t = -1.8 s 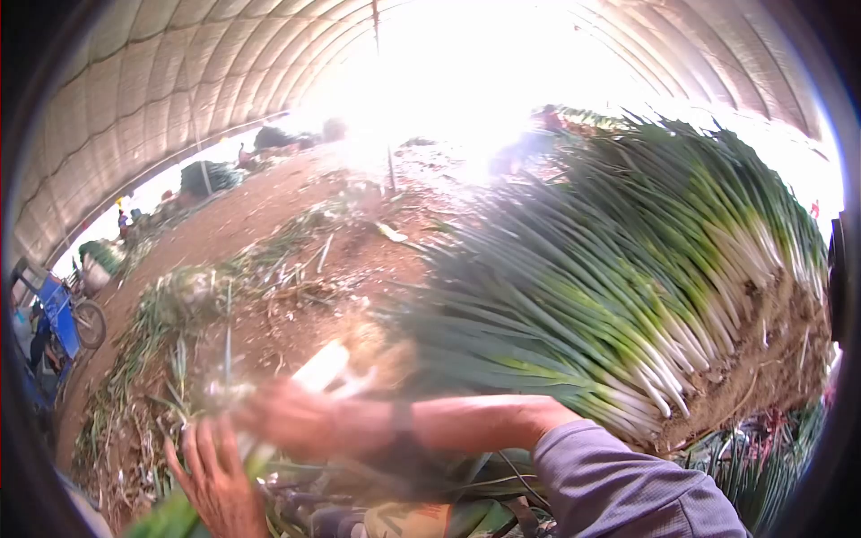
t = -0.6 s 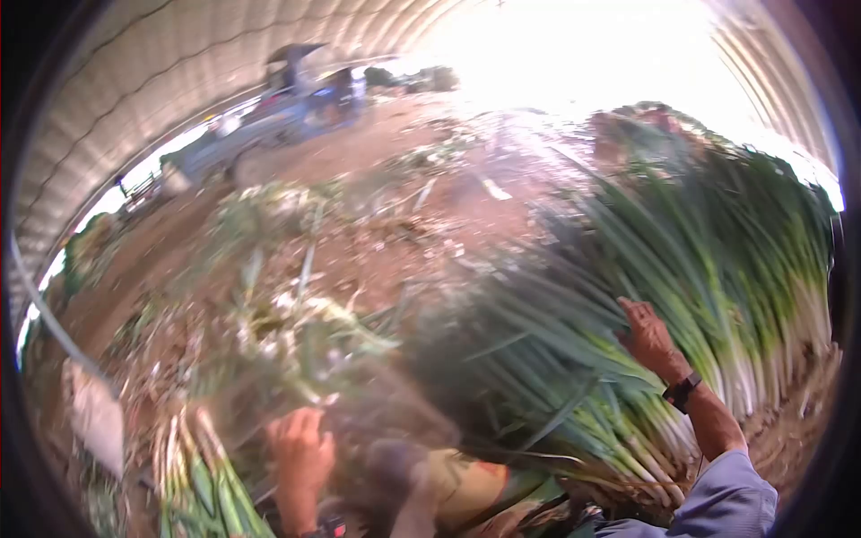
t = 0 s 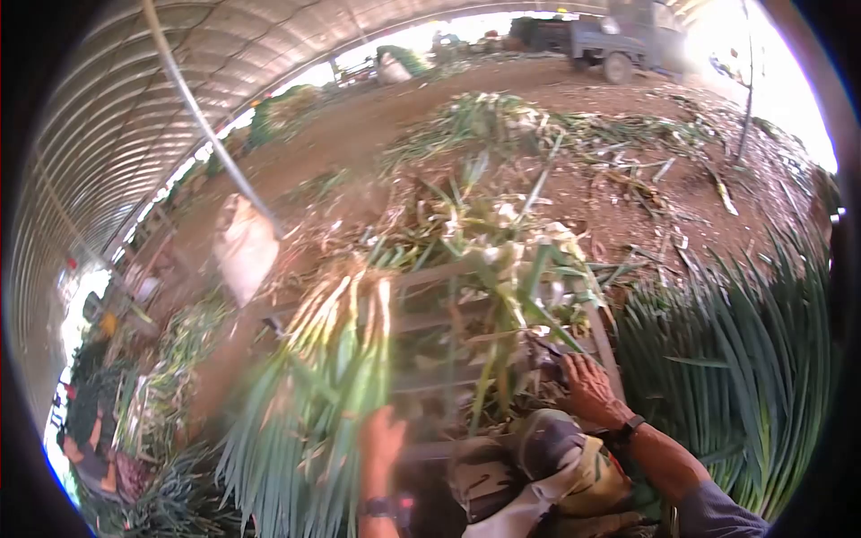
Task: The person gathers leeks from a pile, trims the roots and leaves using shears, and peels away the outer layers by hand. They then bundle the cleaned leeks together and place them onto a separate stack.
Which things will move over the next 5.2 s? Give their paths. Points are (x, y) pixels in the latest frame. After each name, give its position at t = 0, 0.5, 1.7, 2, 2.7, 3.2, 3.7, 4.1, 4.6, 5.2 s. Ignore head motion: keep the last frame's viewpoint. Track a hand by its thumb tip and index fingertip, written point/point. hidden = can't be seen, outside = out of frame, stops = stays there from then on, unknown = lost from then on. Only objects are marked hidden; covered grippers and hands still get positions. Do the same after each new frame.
metal shears with dark handles: (545, 358) (545, 358) (545, 358) (545, 358) (555, 362) (556, 361) (554, 382) (555, 377) (545, 364) (530, 332)
bunch of long leeks: (357, 390) (358, 364) (436, 369) (436, 369) (446, 372) (454, 364) (443, 375) (450, 366) stops
small bunch of unpeeled leeks: hidden (324, 345) (341, 352) (376, 364) (413, 362) (371, 362) stops
left hand: (402, 424)/(388, 409) (347, 362)/(324, 354) (353, 364)/(322, 347) (381, 375)/(362, 372) (421, 402)/(386, 388) (461, 392)/(452, 381) (467, 407)/(463, 405) (486, 385)/(475, 376) (486, 378)/(474, 371) (485, 376)/(473, 368)
right hand: (555, 399)/(569, 357) (557, 388)/(563, 348) (553, 385)/(564, 347) (551, 386)/(565, 349) (555, 387)/(567, 351) (560, 387)/(564, 362) (565, 409)/(561, 380) (565, 405)/(569, 380) (546, 386)/(555, 360) (532, 350)/(546, 335)

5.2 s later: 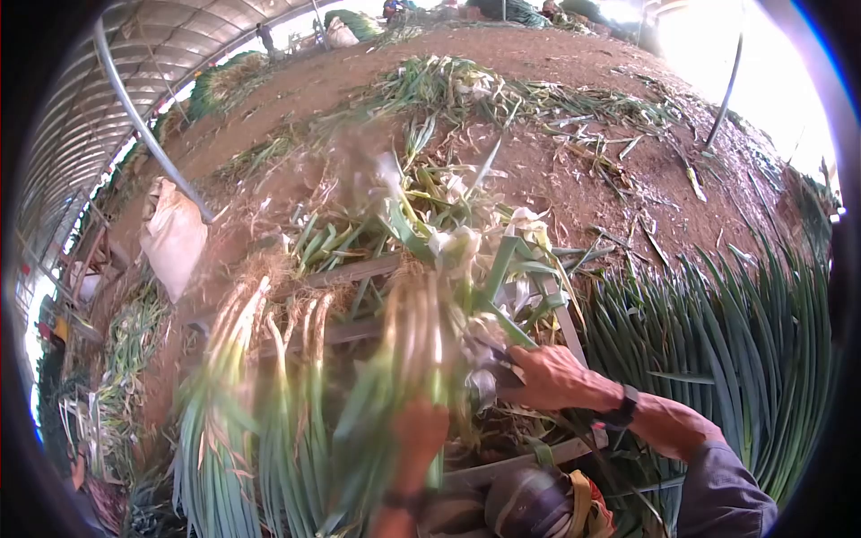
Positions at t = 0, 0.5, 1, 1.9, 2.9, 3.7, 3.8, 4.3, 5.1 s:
metal shears with dark handles: (498, 363) (526, 417) (510, 409) (501, 434) (498, 413) (506, 426) (506, 428) (510, 426) (474, 366)
left hand: (440, 409)/(424, 398) (439, 399)/(419, 374) (427, 428)/(423, 415) (404, 419)/(397, 417) (419, 415)/(403, 406) (406, 407)/(398, 399) (405, 406)/(398, 398) (399, 401)/(395, 395) (409, 410)/(411, 395)
right hand: (502, 393)/(519, 367) (539, 448)/(536, 408) (525, 442)/(525, 403) (523, 465)/(532, 432) (514, 452)/(517, 408) (527, 459)/(528, 426) (527, 462)/(528, 428) (531, 461)/(528, 427) (485, 398)/(500, 367)

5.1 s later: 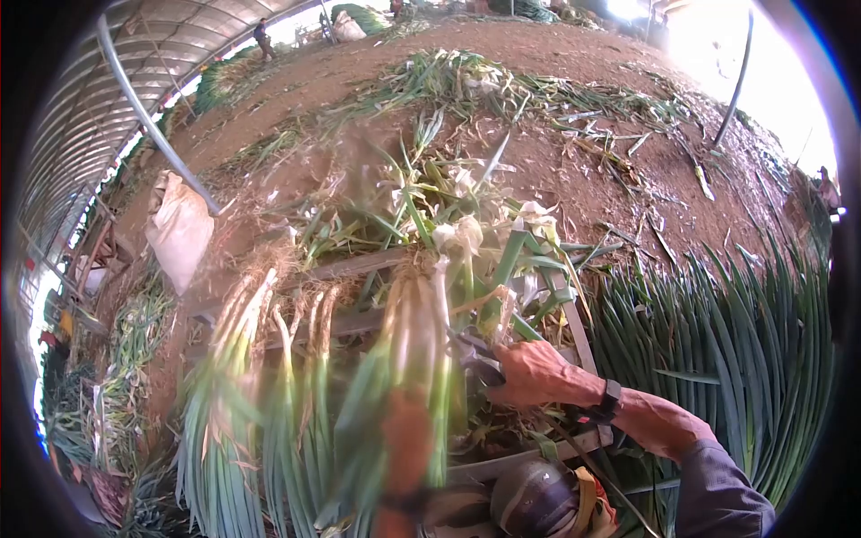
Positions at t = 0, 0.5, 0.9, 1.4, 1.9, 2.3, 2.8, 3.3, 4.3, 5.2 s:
metal shears with dark handles: (482, 360) (475, 368) (485, 409) (468, 383) (450, 344) (480, 401) (466, 404) (441, 367) (446, 430) (438, 405)
bunch of long leeks: (406, 383) (405, 386) (404, 393) (404, 388) (404, 387) (406, 388) (407, 394) (410, 392) (409, 402) (399, 399)
left hand: (415, 404)/(417, 388) (433, 407)/(411, 387) (415, 422)/(408, 412) (400, 415)/(390, 405) (402, 410)/(392, 399) (408, 413)/(396, 401) (384, 403)/(370, 389) (391, 398)/(374, 382) (382, 409)/(360, 397) (379, 408)/(357, 401)
right hand: (492, 393)/(508, 362) (488, 403)/(504, 372) (497, 450)/(508, 412) (479, 419)/(497, 387) (456, 371)/(476, 355) (489, 436)/(501, 397) (478, 438)/(491, 401) (451, 401)/(460, 372) (469, 462)/(479, 431) (453, 436)/(454, 409)

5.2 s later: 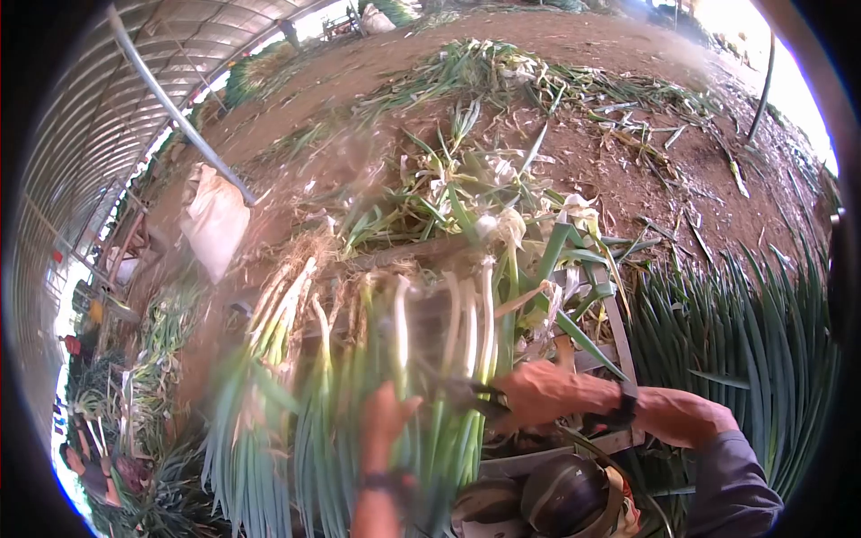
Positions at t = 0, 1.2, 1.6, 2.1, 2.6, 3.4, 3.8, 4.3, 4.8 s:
metal shears with dark handles: (479, 398) (579, 376) stops
bunch of long leeks: (437, 390) (452, 386) (451, 391) (448, 389) (445, 391) (442, 391) (428, 425) (404, 490) (408, 489)
left hand: (417, 399)/(395, 391) (443, 390)/(424, 388) (448, 419)/(430, 411) (429, 396)/(413, 379) (455, 400)/(432, 391) (461, 406)/(427, 389) (449, 447)/(416, 433) (426, 517)/(397, 494) (388, 524)/(435, 530)
right hand: (492, 429)/(495, 402) (489, 400)/(494, 391) (475, 395)/(479, 393) (465, 406)/(469, 403) (468, 405)/(463, 401) (454, 403)/(453, 387) (471, 310)/(471, 304) (555, 188)/(564, 205) (459, 335)/(440, 311)

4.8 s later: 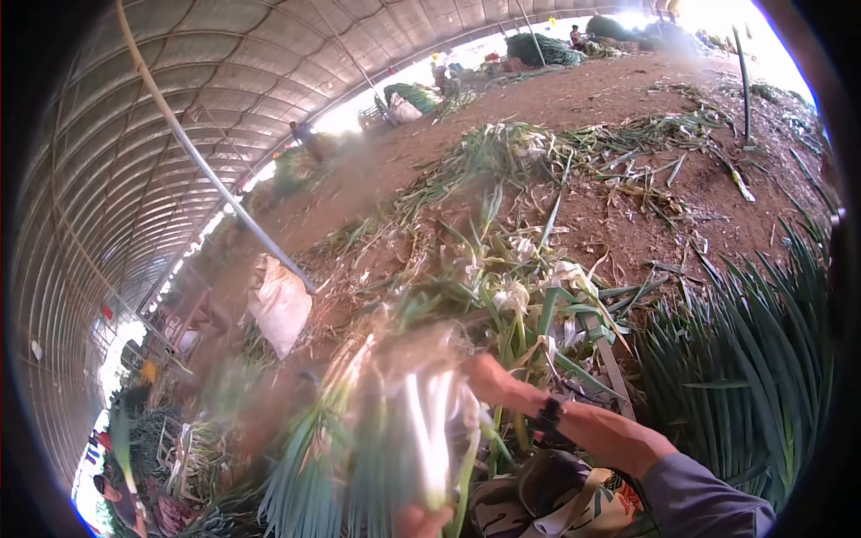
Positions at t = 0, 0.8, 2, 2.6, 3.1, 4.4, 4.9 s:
bunch of long leeks: (430, 477) (461, 486) (417, 504) (432, 516) (383, 478) (275, 503) (409, 498)
left hand: (415, 510)/(446, 505) (473, 511)/(439, 494) (425, 537)/(423, 509) (424, 537)/(436, 523) (402, 494)/(395, 486) (277, 490)/(272, 489) (451, 471)/(445, 461)
right hand: (466, 371)/(454, 357) (467, 366)/(466, 360) (460, 387)/(444, 374) (499, 336)/(492, 323) (443, 494)/(420, 483) (483, 323)/(445, 312) (473, 463)/(433, 446)

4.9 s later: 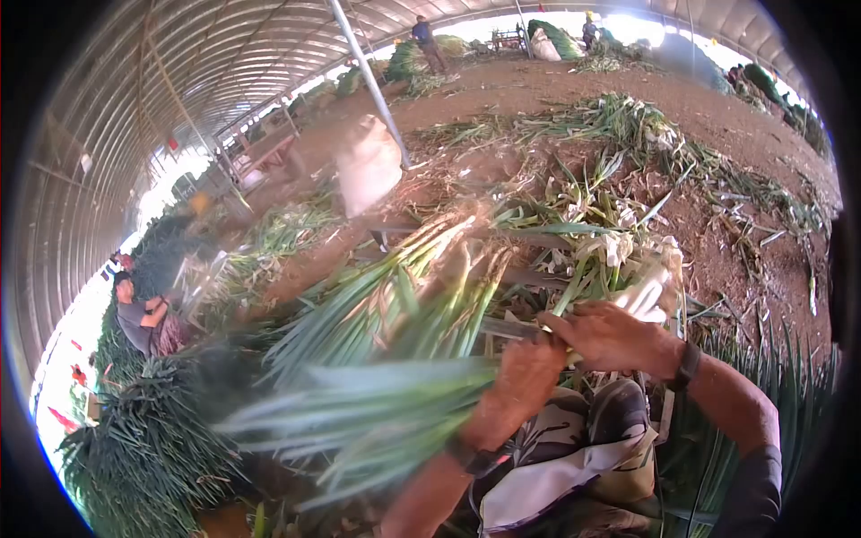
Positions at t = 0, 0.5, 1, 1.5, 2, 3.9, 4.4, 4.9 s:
bunch of long leeks: (498, 370) (546, 391) (537, 398) (549, 397) (540, 397) hidden hidden hidden
left hand: (549, 357)/(549, 343) (525, 413)/(518, 401) (546, 428)/(540, 419) (524, 418)/(519, 404) (541, 408)/(534, 394) unknown
right hand: (581, 352)/(557, 318) (625, 402)/(624, 376) (624, 406)/(619, 382) (624, 408)/(621, 384) (621, 416)/(615, 384) unknown

